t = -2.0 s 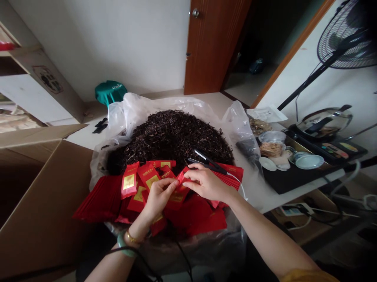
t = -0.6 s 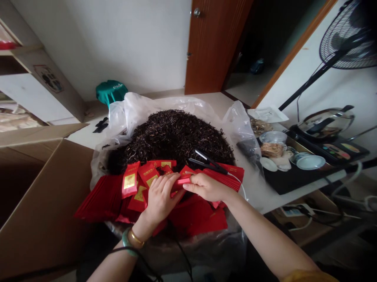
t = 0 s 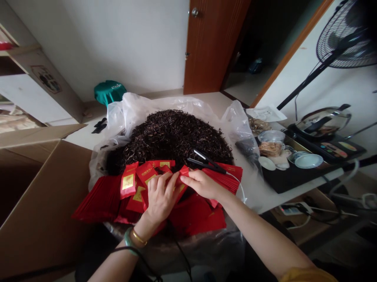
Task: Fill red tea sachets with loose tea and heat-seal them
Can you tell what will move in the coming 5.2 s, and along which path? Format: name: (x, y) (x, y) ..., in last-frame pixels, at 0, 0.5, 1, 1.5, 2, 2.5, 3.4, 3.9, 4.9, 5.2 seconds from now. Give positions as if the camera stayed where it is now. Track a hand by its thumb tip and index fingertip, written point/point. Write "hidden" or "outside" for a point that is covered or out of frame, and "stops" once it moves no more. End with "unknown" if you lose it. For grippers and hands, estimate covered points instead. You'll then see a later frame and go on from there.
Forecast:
red tea sachet with gold label: (181, 180) (180, 181) (181, 180) (180, 181) (178, 184) (181, 186) (178, 185) (176, 184) (169, 177) (168, 177)
left hand: (177, 183)/(177, 172) (177, 185)/(177, 175) (177, 184)/(178, 171) (179, 185)/(176, 169) (178, 185)/(177, 170) (178, 188)/(182, 174) (178, 192)/(186, 185) (177, 186)/(177, 184) (172, 183)/(170, 179) (172, 181)/(167, 177)
right hand: (178, 177)/(191, 186) (177, 176)/(187, 185) (182, 170)/(178, 181) (181, 173)/(172, 186) (178, 181)/(166, 181) (183, 178)/(175, 193) (177, 188)/(178, 202) (183, 154)/(177, 141) (182, 146)/(178, 145) (179, 145)/(176, 141)

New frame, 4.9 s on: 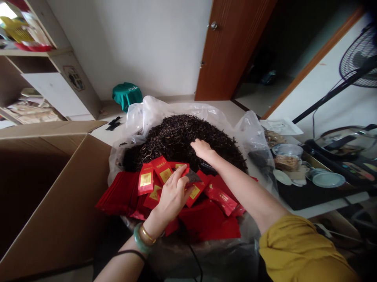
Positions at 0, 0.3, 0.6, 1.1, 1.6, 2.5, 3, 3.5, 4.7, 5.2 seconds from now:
left hand: (191, 185)/(189, 180) (191, 183)/(187, 178) (189, 181)/(185, 176) (189, 180)/(183, 173) (190, 180)/(184, 174) (189, 180)/(185, 173) (188, 180)/(185, 175) (189, 180)/(185, 173) (188, 185)/(189, 171) (195, 188)/(193, 174)
right hand: (197, 150)/(192, 149) (196, 149)/(193, 145) (192, 159)/(193, 154) (189, 172)/(181, 167) (189, 170)/(177, 160) (196, 162)/(188, 154) (191, 160)/(189, 158) (192, 163)/(189, 160) (191, 188)/(191, 185) (194, 185)/(196, 186)

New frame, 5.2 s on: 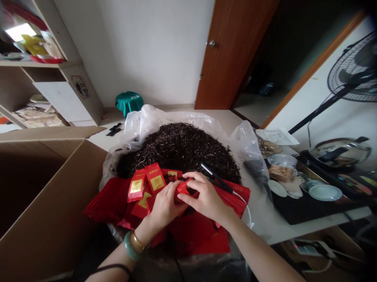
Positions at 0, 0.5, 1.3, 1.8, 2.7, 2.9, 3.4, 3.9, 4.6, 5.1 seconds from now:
red tea sachet with gold label: (183, 190) (182, 188) (189, 189) (183, 195) (184, 196) (184, 199) (183, 199) (182, 204) (182, 207) (176, 200)
left hand: (185, 197)/(182, 183) (185, 195)/(179, 178) (183, 194)/(181, 195) (189, 201)/(187, 193) (192, 204)/(189, 194) (185, 195)/(184, 190) (179, 190)/(177, 190) (183, 192)/(180, 188) (193, 203)/(192, 202) (184, 191)/(183, 192)
right hand: (180, 193)/(183, 195) (182, 188)/(183, 185) (196, 173)/(196, 183) (188, 198)/(189, 195) (187, 191)/(186, 180) (187, 190)/(189, 193) (185, 188)/(186, 190) (183, 189)/(185, 192) (183, 189)/(182, 189) (207, 180)/(208, 168)

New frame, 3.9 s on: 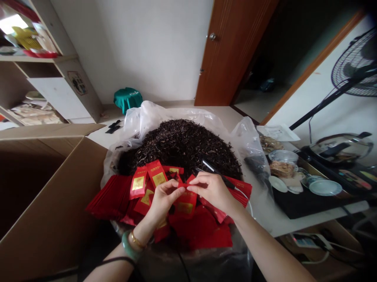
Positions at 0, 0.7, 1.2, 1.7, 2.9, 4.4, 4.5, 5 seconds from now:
red tea sachet with gold label: (186, 201) (185, 203) (178, 196) (180, 200) (184, 209) (186, 210) (187, 211) (178, 202)
black handheld heat sealer: (211, 170) (211, 170) (210, 170) (205, 168) (191, 185) (195, 172) (193, 174) (202, 168)
left hand: (186, 188)/(182, 184) (196, 199)/(195, 198) (187, 187)/(186, 189) (191, 192)/(191, 191) (197, 201)/(196, 197) (185, 184)/(185, 195) (185, 184)/(186, 197) (176, 176)/(175, 187)
right hand: (186, 186)/(188, 189) (186, 185)/(184, 185) (208, 176)/(209, 164) (205, 174)/(202, 161) (192, 192)/(186, 181) (190, 186)/(192, 163) (189, 188)/(190, 165) (197, 181)/(197, 164)

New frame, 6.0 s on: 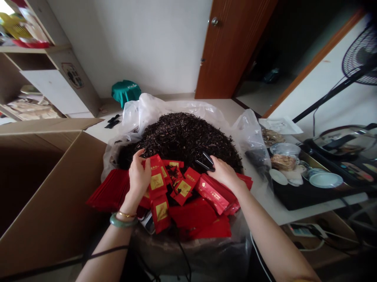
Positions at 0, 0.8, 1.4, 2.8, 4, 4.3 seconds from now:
red tea sachet with gold label: (156, 177) (162, 184) stops
flat red tea sachet: hidden (213, 194) (213, 194) (208, 188) (210, 192) (208, 181)
left hand: (148, 159)/(144, 150) (196, 209)/(190, 208) (193, 205)/(191, 207) (195, 201)/(193, 201) (189, 192)/(194, 184) (191, 186)/(191, 174)
right hand: (210, 171)/(209, 158) (208, 167)/(209, 159) (202, 169)/(200, 166) (205, 194)/(204, 182) (203, 185)/(199, 189) (205, 172)/(202, 168)

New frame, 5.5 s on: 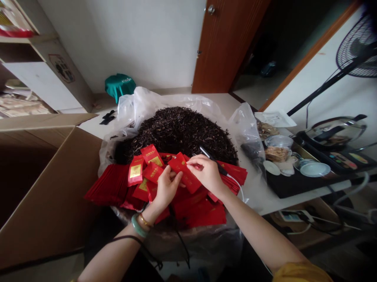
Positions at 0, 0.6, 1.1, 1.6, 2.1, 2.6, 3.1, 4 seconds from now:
flat red tea sachet: (186, 173) (197, 175) (189, 176) (197, 188) stops
flat red tea sachet: hidden hidden hidden (182, 164) (189, 165) (182, 177) stops
left hand: (184, 171)/(180, 167) (194, 181)/(189, 170) (187, 172)/(184, 179) (175, 166)/(171, 162) (184, 175)/(181, 173) (182, 173)/(181, 177) (181, 172)/(178, 180) (180, 170)/(176, 180)
right hand: (189, 165)/(185, 165) (198, 166)/(198, 167) (190, 168)/(189, 165) (197, 162)/(193, 161) (197, 160)/(194, 147) (189, 165)/(181, 151) (189, 165)/(180, 158) (187, 168)/(178, 155)

